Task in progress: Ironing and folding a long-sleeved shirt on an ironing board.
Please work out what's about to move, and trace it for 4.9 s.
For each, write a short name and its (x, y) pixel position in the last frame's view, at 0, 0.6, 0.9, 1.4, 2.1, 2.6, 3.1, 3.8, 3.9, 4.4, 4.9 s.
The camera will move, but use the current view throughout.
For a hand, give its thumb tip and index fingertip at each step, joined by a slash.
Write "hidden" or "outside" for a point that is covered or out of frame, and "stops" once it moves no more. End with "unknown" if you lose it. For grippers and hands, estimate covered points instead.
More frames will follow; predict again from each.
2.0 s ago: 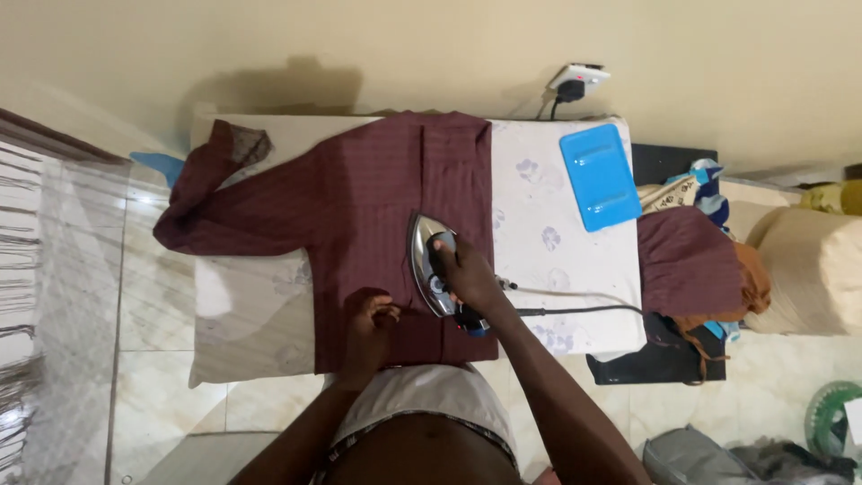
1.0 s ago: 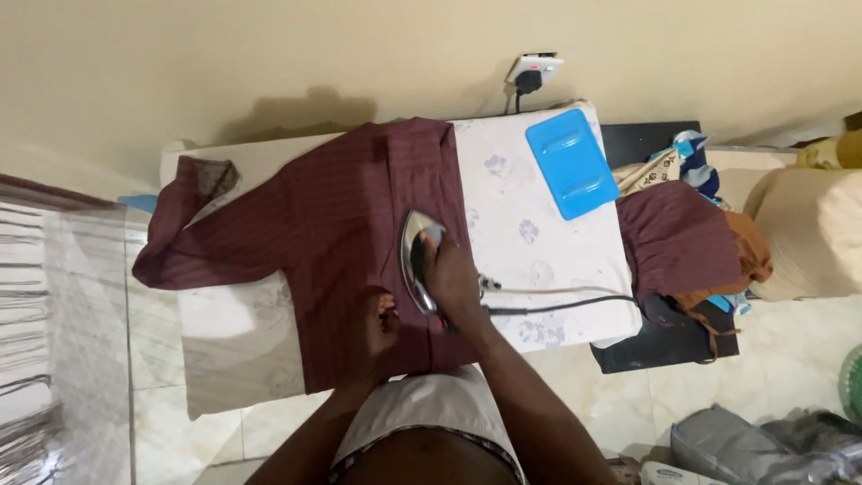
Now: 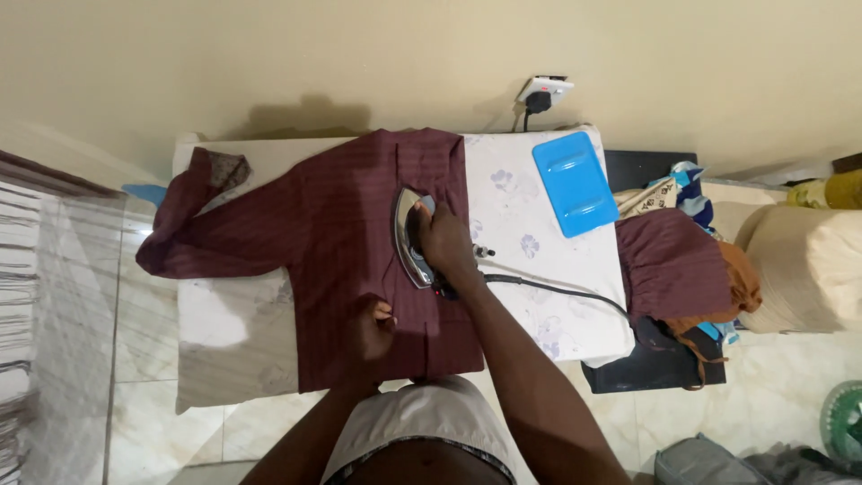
black and silver clothes iron: (419, 242) (435, 237) (448, 305) (455, 268) (445, 275) (509, 316) (596, 228) (583, 190) (597, 193) stops
maroon striped long-sleeved shirt: (366, 245) (366, 245) (366, 245) (366, 245) (366, 245) (366, 245) (366, 245) (366, 245) (366, 245) (358, 253) (342, 260)
left hand: (392, 320)/(387, 310) (389, 320)/(384, 308) (389, 321)/(385, 312) (391, 324)/(386, 314) (383, 319)/(379, 310) (381, 316)/(375, 308) (382, 320)/(375, 314) (272, 272)/(275, 266) (236, 243)/(237, 238) (185, 178)/(169, 173) outside
right hand: (421, 207)/(437, 220) (440, 203)/(452, 221) (454, 268)/(466, 285) (462, 231)/(470, 251) (451, 245)/(462, 260) (522, 287)/(527, 299) (611, 185)/(613, 213) (603, 171)/(626, 170) (591, 200)/(611, 197) (449, 340)/(459, 323) (410, 288)/(412, 276)

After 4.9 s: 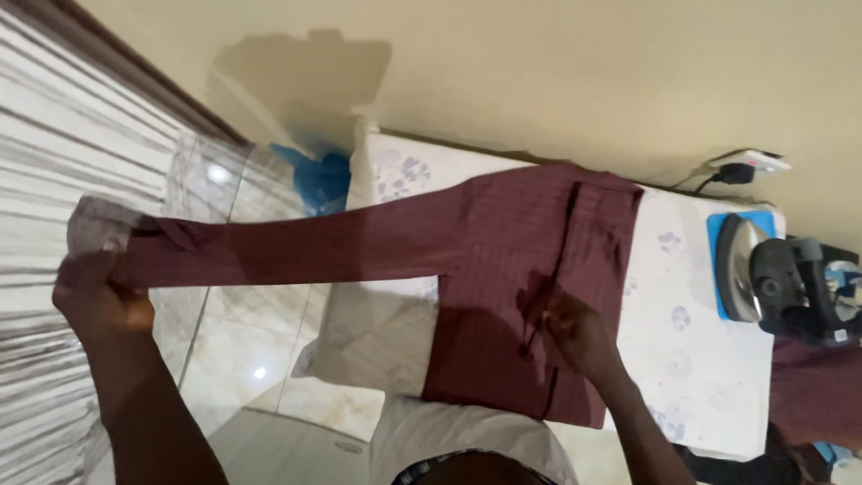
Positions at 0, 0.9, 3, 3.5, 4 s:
maroon striped long-sleeved shirt: (512, 283) (511, 259) (550, 288) (530, 269) (554, 288)
left hand: (113, 254)/(95, 265) (449, 312)/(445, 269) (528, 446)/(522, 442) (515, 428)/(495, 415) (486, 412)/(481, 406)
right hand: (548, 320)/(550, 307) (450, 256)/(440, 244) unknown

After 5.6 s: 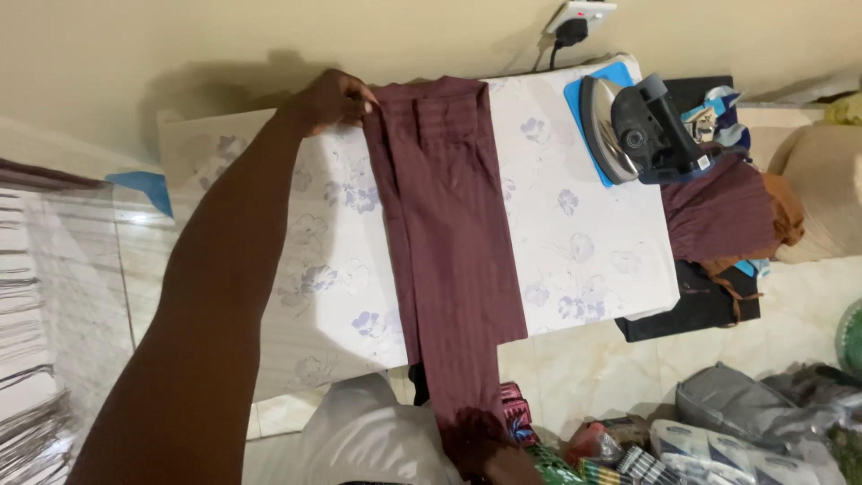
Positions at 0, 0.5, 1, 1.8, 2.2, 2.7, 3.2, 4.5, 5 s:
black and silver clothes iron: (641, 131) (641, 131) (641, 131) (641, 131) (641, 131) (641, 131) (641, 131) (627, 177) (538, 280)
maroon striped long-sleeved shirt: (447, 222) (435, 216) (434, 217) (425, 221) (429, 212) (437, 206) stops
left hand: (371, 101)/(376, 103) (364, 100)/(361, 91) (364, 101)/(350, 92) (364, 103)/(360, 108) (368, 104)/(361, 108) (385, 150)/(368, 119) (416, 213)/(397, 160) (409, 223)/(395, 157) (404, 222)/(392, 157)

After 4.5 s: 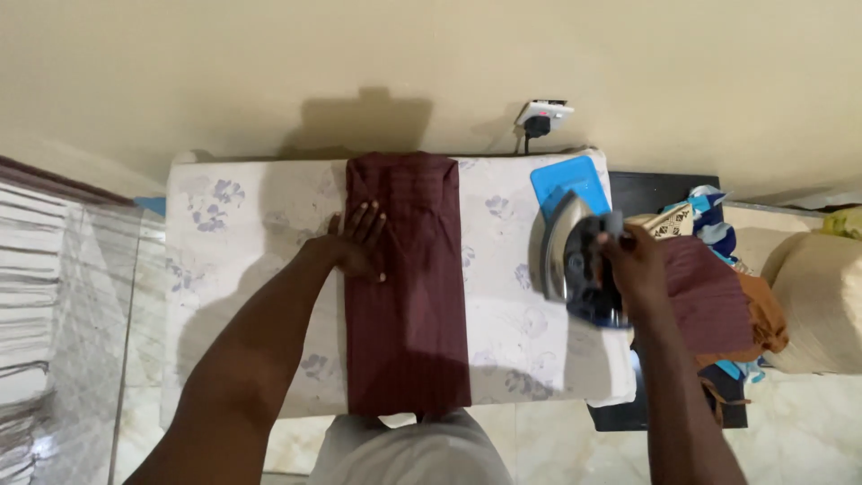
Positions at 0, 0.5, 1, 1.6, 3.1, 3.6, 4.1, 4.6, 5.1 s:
black and silver clothes iron: (585, 263) (475, 351) (361, 310) (343, 286) (378, 338) (367, 289) (403, 383) (394, 331) (384, 294)
left hand: (384, 275)/(382, 213) (377, 274)/(379, 213) (359, 188)/(354, 175) (370, 177)/(360, 173) (349, 159)/(335, 152) (341, 241)/(334, 204) (356, 285)/(349, 289) (357, 310)/(348, 313) (350, 315)/(345, 319)
right hand: (597, 239)/(600, 238) (500, 328)/(498, 317) (380, 294)/(390, 283) (352, 266)/(372, 257) (377, 328)/(397, 319) (366, 275)/(388, 265) (406, 370)/(421, 357) (398, 321)/(416, 305) (386, 280)/(401, 266)

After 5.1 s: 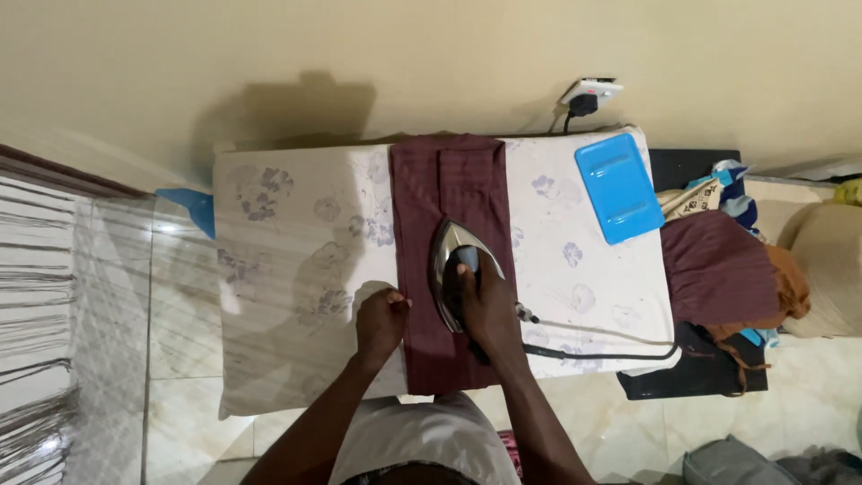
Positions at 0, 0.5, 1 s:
black and silver clothes iron: (463, 279) (452, 255) (448, 251)
right hand: (463, 265)/(471, 251) (450, 224)/(458, 221) (446, 220)/(456, 220)

